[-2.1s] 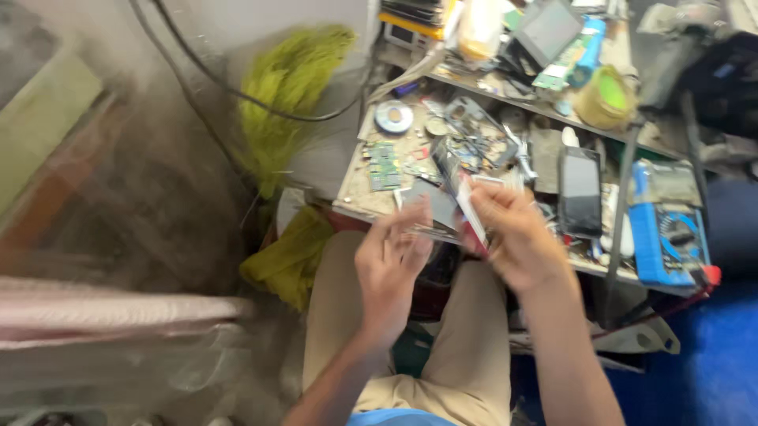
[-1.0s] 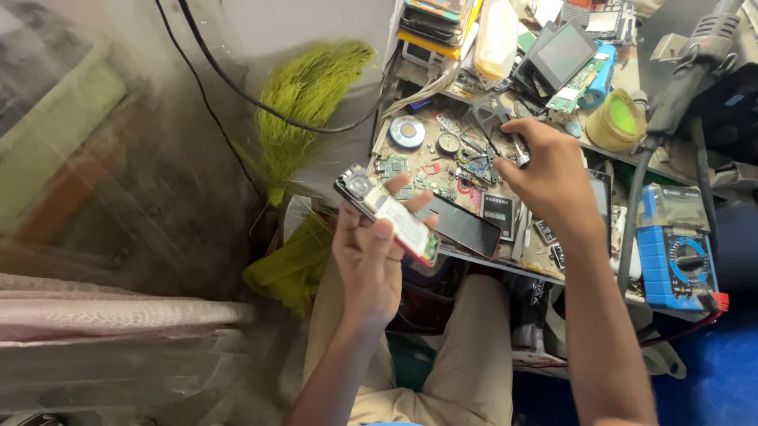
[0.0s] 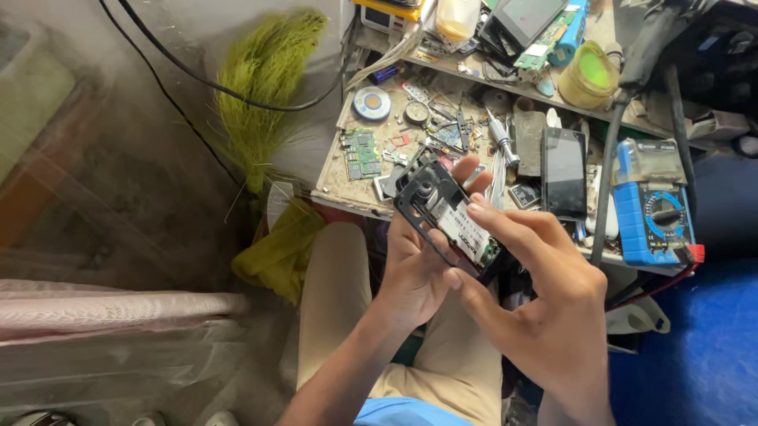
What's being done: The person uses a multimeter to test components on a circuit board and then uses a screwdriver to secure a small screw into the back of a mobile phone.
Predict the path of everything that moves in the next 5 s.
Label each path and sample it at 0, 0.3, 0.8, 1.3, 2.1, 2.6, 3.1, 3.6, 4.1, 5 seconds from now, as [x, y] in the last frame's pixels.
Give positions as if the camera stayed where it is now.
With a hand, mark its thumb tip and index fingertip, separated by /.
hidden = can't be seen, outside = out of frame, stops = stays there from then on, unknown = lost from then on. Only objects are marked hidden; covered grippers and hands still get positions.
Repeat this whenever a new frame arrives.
red and black phone body with white label: [452, 218] [451, 220] [451, 221] [454, 219] [450, 217] [463, 222] [474, 229] [477, 234] [480, 244] [513, 230]
black plastic phone inner frame: [448, 221] [446, 222] [448, 219] [453, 217] [450, 215] [463, 219] [477, 227] [479, 232] [486, 244] [519, 235]
left hand: [437, 244]/[444, 162] [438, 249]/[445, 164] [431, 246]/[444, 169] [440, 247]/[442, 167] [438, 247]/[439, 168] [449, 255]/[440, 173] [459, 254]/[450, 182] [463, 242]/[469, 190] [473, 241]/[475, 207] [483, 247]/[480, 222]
right hand: [456, 276]/[479, 204] [453, 274]/[481, 203] [455, 272]/[481, 207] [456, 266]/[486, 201] [467, 277]/[471, 218] [469, 278]/[476, 190] [469, 290]/[487, 175] [467, 279]/[490, 178] [514, 212]/[514, 190] [587, 213]/[555, 202]

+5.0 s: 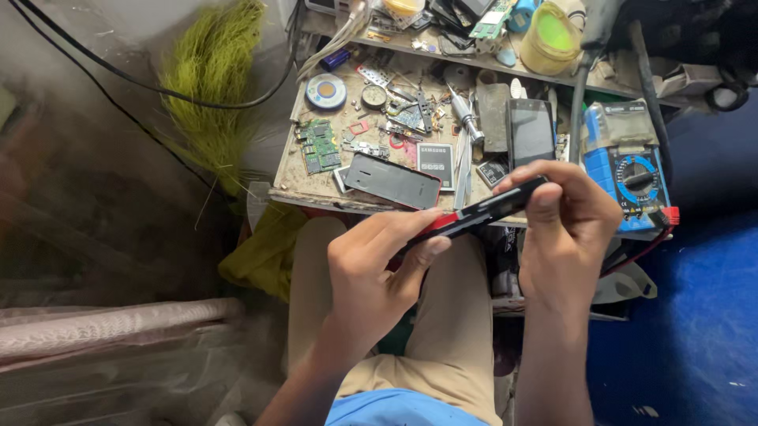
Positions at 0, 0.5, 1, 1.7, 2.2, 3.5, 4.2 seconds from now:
red and black phone body with white label: [471, 214] [472, 226] [477, 237] [481, 237] [474, 239] [458, 220] [482, 242]
black plastic phone inner frame: [474, 220] [473, 233] [477, 243] [481, 244] [474, 245] [461, 220] [485, 241]
left hand: [444, 234]/[436, 209] [429, 230]/[423, 218] [457, 237]/[449, 223] [444, 245]/[436, 212] [425, 229]/[415, 214] [440, 233]/[459, 223] [458, 258]/[474, 233]
right hand: [543, 190]/[517, 178] [531, 225]/[517, 199] [494, 235]/[494, 217] [548, 232]/[514, 219] [534, 247]/[516, 224] [516, 232]/[512, 202] [524, 244]/[537, 234]

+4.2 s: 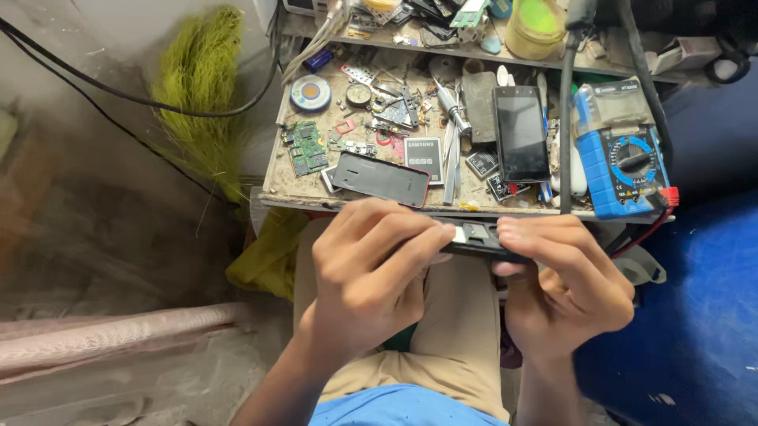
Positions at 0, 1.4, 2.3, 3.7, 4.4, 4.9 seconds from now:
red and black phone body with white label: [459, 237] [474, 251] [486, 251] [501, 223] [400, 246] [372, 270]
black plastic phone inner frame: [462, 235] [474, 249] [486, 248] [501, 222] [399, 245] [372, 268]
left hand: [436, 254]/[446, 228] [461, 259]/[458, 233] [471, 264]/[465, 238] [486, 240]/[487, 219] [368, 255]/[405, 200] [354, 292]/[376, 242]
right hand: [506, 236]/[515, 225] [473, 262]/[512, 233] [490, 254]/[523, 240] [522, 219]/[538, 216] [428, 275]/[430, 261] [436, 295]/[426, 295]

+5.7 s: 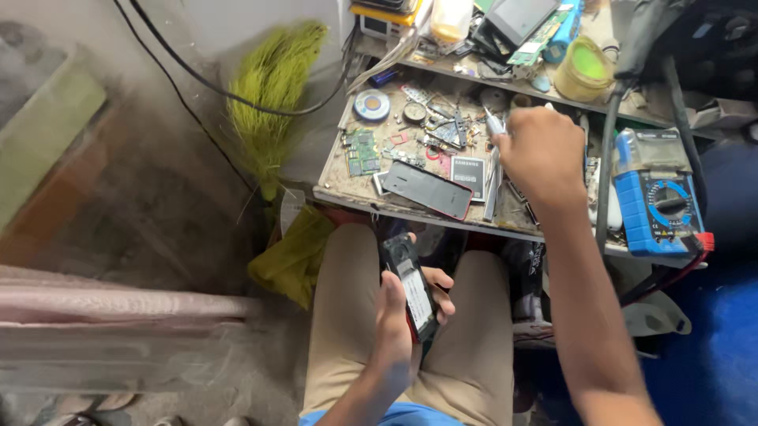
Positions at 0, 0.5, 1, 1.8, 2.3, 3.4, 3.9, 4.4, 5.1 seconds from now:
red and black phone body with white label: [410, 288] [404, 276] [377, 196] [372, 195] [376, 195] [445, 204] [450, 226] [501, 245] [576, 323]
black plastic phone inner frame: [411, 285] [404, 274] [376, 193] [371, 193] [375, 193] [445, 203] [450, 224] [502, 243] [577, 320]
silver precision screwdriver: [499, 130] [510, 94] [519, 159] [504, 190] [487, 194] [554, 222] [521, 227] [588, 255] [710, 322]
tiny screw: hidden hidden hidden hidden hidden hidden [462, 219] [544, 238] [677, 267]
left hand: [383, 275]/[411, 237] [377, 265]/[405, 230] [352, 188]/[372, 150] [346, 186]/[367, 162] [352, 181]/[373, 159] [402, 176]/[443, 141] [398, 195]/[455, 168] [467, 231]/[485, 189] [554, 328]/[556, 317]
right hand: [496, 139]/[515, 130] [510, 108]/[521, 100] [512, 167]/[516, 156] [505, 179]/[499, 182] [484, 185]/[483, 181] [571, 225]/[592, 199] [536, 233]/[553, 213] [608, 278]/[622, 256] [738, 355]/outside

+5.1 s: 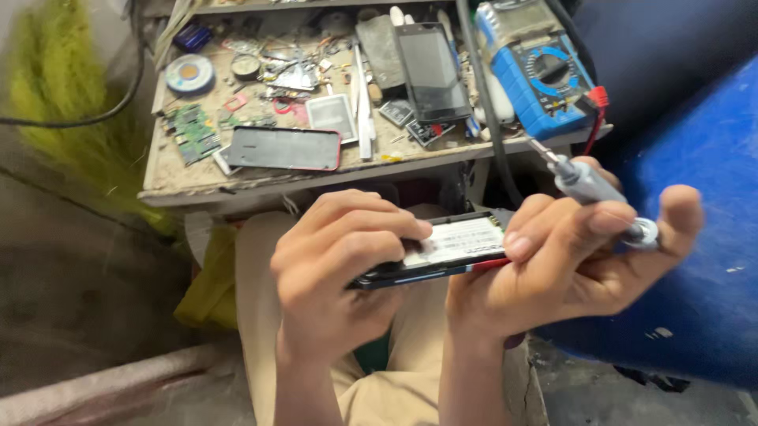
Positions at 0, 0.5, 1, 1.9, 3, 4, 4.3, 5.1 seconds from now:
red and black phone body with white label: [436, 250] [456, 250] [453, 241] [496, 222] [459, 206] [465, 205] [479, 210] [462, 201]
black plastic phone inner frame: [436, 246] [458, 247] [455, 239] [498, 220] [460, 203] [465, 203] [479, 208] [462, 198]
silver precision screwdriver: [595, 193] [620, 214] [607, 205] [672, 185] [598, 168] [587, 157] [589, 149] [579, 145]
tiny screw: [532, 142] [540, 144] [528, 135] [645, 124] [535, 122] hidden hidden hidden
left hand: [414, 265]/[396, 251] [458, 294]/[446, 260] [449, 287]/[452, 271] [490, 266]/[514, 231] [452, 242]/[462, 214] [460, 242]/[469, 205] [473, 244]/[493, 214] [439, 219]/[447, 199]
right hand: [617, 217]/[657, 191] [653, 235]/[705, 213] [628, 221]/[694, 214] [698, 212]/[710, 180] [614, 184]/[653, 168] [615, 173]/[633, 160] [615, 153]/[632, 142] [600, 153]/[616, 138]

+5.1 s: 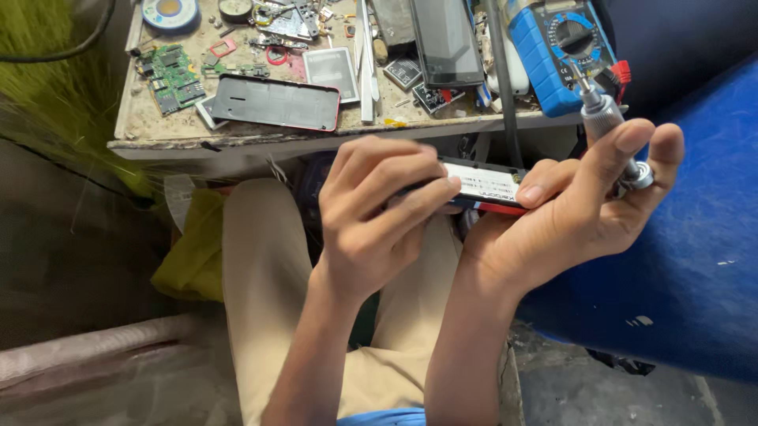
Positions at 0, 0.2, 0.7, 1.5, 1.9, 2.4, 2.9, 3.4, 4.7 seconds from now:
red and black phone body with white label: [469, 186] [465, 183] [371, 189] [330, 188] [326, 186] [323, 184] [313, 182] [312, 195] [292, 163]
black plastic phone inner frame: [469, 182] [465, 180] [369, 186] [330, 185] [326, 183] [323, 182] [312, 179] [313, 193] [293, 162]
silver precision screwdriver: [608, 128] [603, 128] [517, 154] [415, 153] [405, 148] [395, 151] [386, 122] [377, 121] [444, 133]
tiny screw: hidden hidden hidden [312, 123] [299, 120] [285, 121] [303, 99] [300, 113] [337, 144]
left hand: [442, 205]/[455, 182] [445, 211]/[474, 184] [322, 230]/[260, 91] [234, 159]/[319, 78] [230, 160]/[321, 75] [228, 163]/[313, 75] [258, 131]/[286, 82] [286, 130]/[300, 109] [335, 150]/[326, 141]
right hand: [637, 136]/[649, 123] [623, 133]/[641, 126] [530, 169]/[568, 146] [412, 147]/[518, 122] [398, 149]/[501, 119] [387, 153]/[488, 124] [396, 117]/[439, 139] [377, 113]/[424, 133] [444, 131]/[532, 122]

